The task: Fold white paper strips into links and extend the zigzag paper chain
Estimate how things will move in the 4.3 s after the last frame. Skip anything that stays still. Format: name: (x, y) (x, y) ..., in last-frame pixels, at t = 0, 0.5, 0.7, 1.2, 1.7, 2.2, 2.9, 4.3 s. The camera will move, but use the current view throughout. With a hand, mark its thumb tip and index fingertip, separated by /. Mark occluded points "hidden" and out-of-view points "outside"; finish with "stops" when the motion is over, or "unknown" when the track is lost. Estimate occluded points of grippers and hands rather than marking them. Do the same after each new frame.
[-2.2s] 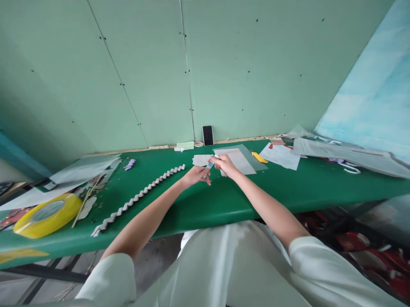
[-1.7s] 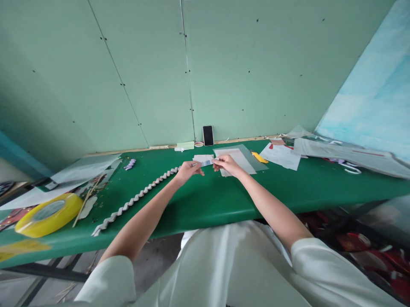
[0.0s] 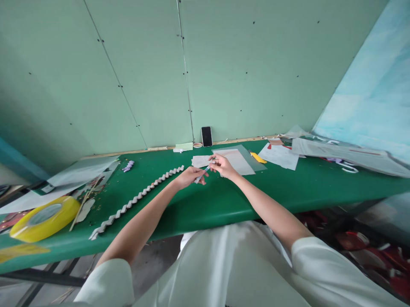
small folded white paper strip: (205, 171) (205, 170) (207, 166) (208, 165) (208, 166) (208, 158) (209, 163) (204, 171)
right hand: (209, 165)/(209, 161) (207, 162)/(206, 167) (209, 159)/(209, 165) (206, 163)/(206, 168) (210, 157)/(217, 166) (216, 155)/(212, 161) (207, 161)/(212, 171) (211, 170)/(198, 165)

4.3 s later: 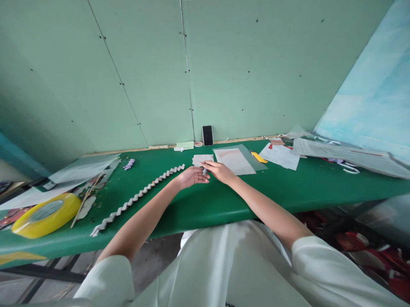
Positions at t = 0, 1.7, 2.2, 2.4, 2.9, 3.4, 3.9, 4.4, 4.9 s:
left hand: (205, 170)/(207, 172) (206, 171)/(206, 171) (207, 171)/(206, 172) (206, 171)/(206, 171) (197, 173)/(203, 169) (199, 171)/(202, 171) (199, 170)/(203, 171) (205, 170)/(204, 170) (204, 169)/(206, 175)

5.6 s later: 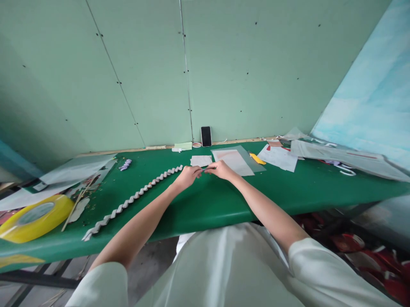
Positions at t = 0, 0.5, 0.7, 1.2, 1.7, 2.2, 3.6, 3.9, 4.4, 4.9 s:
left hand: (202, 170)/(202, 175) (202, 168)/(202, 170) (202, 170)/(203, 175) (201, 168)/(202, 171) (201, 168)/(201, 171) (202, 167)/(203, 169) (202, 166)/(201, 165) stops
right hand: (204, 171)/(205, 173) (203, 171)/(202, 170) (202, 173)/(202, 173) (204, 169)/(204, 173) (205, 168)/(205, 173) (203, 169)/(201, 168) (203, 168)/(202, 165) (202, 168)/(202, 166) (202, 169)/(202, 166) (203, 167)/(205, 166)

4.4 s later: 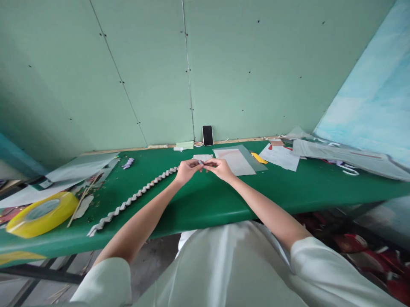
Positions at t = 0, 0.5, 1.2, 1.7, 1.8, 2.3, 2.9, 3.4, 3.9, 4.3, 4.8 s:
left hand: (204, 165)/(203, 166) (204, 163)/(202, 163) (199, 158)/(197, 159) (202, 164)/(198, 159) (203, 165)/(198, 160) (203, 165)/(199, 162) (202, 164)/(198, 164) (203, 163)/(200, 163) (205, 165)/(201, 165) (206, 169)/(202, 168) (208, 172)/(204, 170)
right hand: (204, 167)/(203, 165) (204, 165)/(206, 165) (203, 172)/(201, 169) (202, 175)/(197, 171) (202, 175)/(198, 173) (203, 173)/(198, 173) (205, 173)/(201, 173) (204, 168)/(206, 169) (204, 171)/(206, 171) (205, 172)/(207, 172) (203, 168)/(204, 165)

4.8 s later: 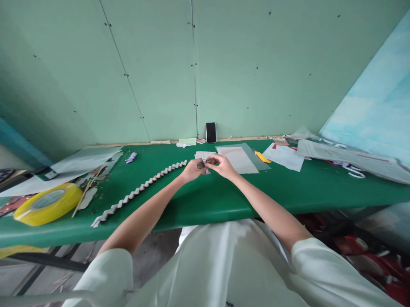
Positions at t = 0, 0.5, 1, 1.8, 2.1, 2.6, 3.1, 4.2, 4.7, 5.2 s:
right hand: (206, 164)/(206, 162) (208, 160)/(211, 161) (208, 158)/(208, 161) (212, 166)/(202, 159) (211, 166)/(202, 159) (210, 156)/(208, 158) (211, 156)/(210, 158) (211, 167)/(210, 163) stops

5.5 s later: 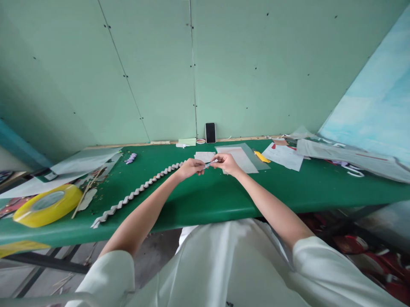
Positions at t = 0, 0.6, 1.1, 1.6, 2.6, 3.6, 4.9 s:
right hand: (210, 165)/(211, 162) (209, 159)/(208, 159) (209, 157)/(209, 160) (209, 157)/(211, 162) (210, 157)/(208, 161) (212, 165)/(203, 159) (209, 165)/(206, 161)

